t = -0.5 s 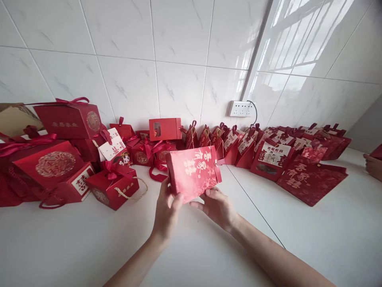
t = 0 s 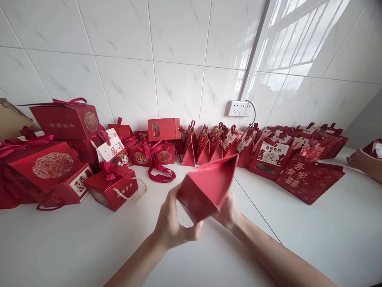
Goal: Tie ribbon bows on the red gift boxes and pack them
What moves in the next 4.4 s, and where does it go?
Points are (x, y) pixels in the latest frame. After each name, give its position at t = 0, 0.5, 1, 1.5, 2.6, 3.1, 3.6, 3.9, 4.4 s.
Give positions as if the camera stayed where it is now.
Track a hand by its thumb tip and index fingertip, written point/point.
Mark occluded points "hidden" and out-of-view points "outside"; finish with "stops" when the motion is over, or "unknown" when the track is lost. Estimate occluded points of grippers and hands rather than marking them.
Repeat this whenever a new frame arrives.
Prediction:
red floral tapered gift box with gold characters: (207, 188) (178, 177) (210, 184) (215, 188) (198, 175) (197, 173) (195, 170) (198, 175) (198, 172)
left hand: (198, 217)/(186, 186) (166, 182)/(185, 189) (197, 204)/(191, 183) (198, 208)/(190, 181) (181, 181)/(193, 186) (191, 194)/(192, 191) (189, 193)/(182, 179) (196, 201)/(182, 179) (192, 196)/(180, 175)
right hand: (211, 194)/(209, 189) (210, 183)/(200, 176) unknown

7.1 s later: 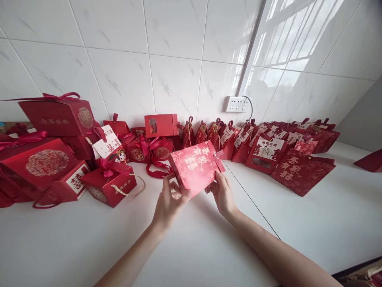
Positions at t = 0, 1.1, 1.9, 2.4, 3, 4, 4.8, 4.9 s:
red floral tapered gift box with gold characters: (195, 168) (210, 175) outside outside hidden outside outside outside
left hand: (191, 187)/(179, 177) (213, 200)/(205, 198) unknown
right hand: (215, 170)/(213, 181) outside outside outside unknown

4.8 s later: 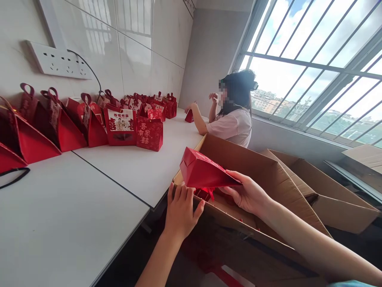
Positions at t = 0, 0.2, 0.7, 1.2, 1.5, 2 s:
red floral tapered gift box with gold characters: (204, 171) (205, 170) (214, 175) (226, 179) (230, 180) (227, 195)
right hand: (225, 174)/(220, 172) (223, 172)/(221, 171) (234, 176)/(232, 176) unknown

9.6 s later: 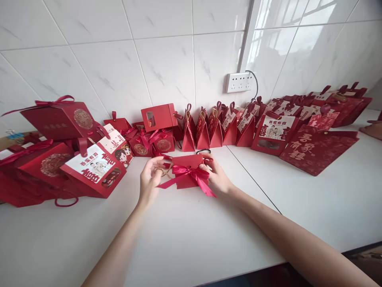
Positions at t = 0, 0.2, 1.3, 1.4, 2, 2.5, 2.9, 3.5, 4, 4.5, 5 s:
red gift box with satin bow and gold rope handle: (189, 171) (189, 170) (188, 171) (188, 171) (188, 172) (189, 171) (189, 172) (185, 174) (177, 170) (180, 173) (181, 174)
left hand: (164, 168)/(163, 159) (163, 164)/(165, 165) (182, 174)/(173, 176) (179, 170)/(173, 174) (177, 171)/(174, 180) (177, 170)/(174, 180) (176, 172)/(173, 182) (187, 173)/(171, 159) (178, 169)/(165, 160) (181, 172)/(167, 161) (182, 175)/(169, 162)
right hand: (198, 164)/(198, 156) (199, 163)/(199, 156) (198, 164)/(199, 156) (197, 164)/(198, 156) (200, 176)/(206, 178) (202, 160)/(206, 172) (201, 160)/(203, 167) (198, 169)/(199, 165) (177, 195)/(188, 206) (179, 201)/(190, 206) (181, 204)/(192, 210)

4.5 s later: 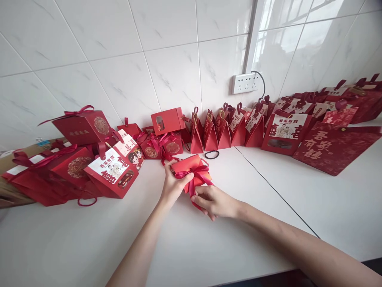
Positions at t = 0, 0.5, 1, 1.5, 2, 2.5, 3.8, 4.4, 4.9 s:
red gift box with satin bow and gold rope handle: (191, 173) (191, 174) (192, 174) (194, 173) (201, 173) (203, 175) (200, 171) (200, 173) (205, 173)
left hand: (192, 172)/(177, 162) (193, 175)/(179, 163) (193, 174)/(181, 160) (193, 172)/(179, 167) (190, 170)/(186, 176) (192, 173)/(183, 167) (188, 170)/(184, 177) (191, 172)/(182, 158) (112, 207)/(95, 195)
right hand: (191, 200)/(202, 206) (193, 203)/(205, 210) (207, 172)/(215, 176) (207, 166)/(214, 177) (211, 161)/(218, 174) (211, 162)/(219, 177) (209, 169)/(213, 160) (205, 189)/(206, 149) (208, 185)/(208, 152)

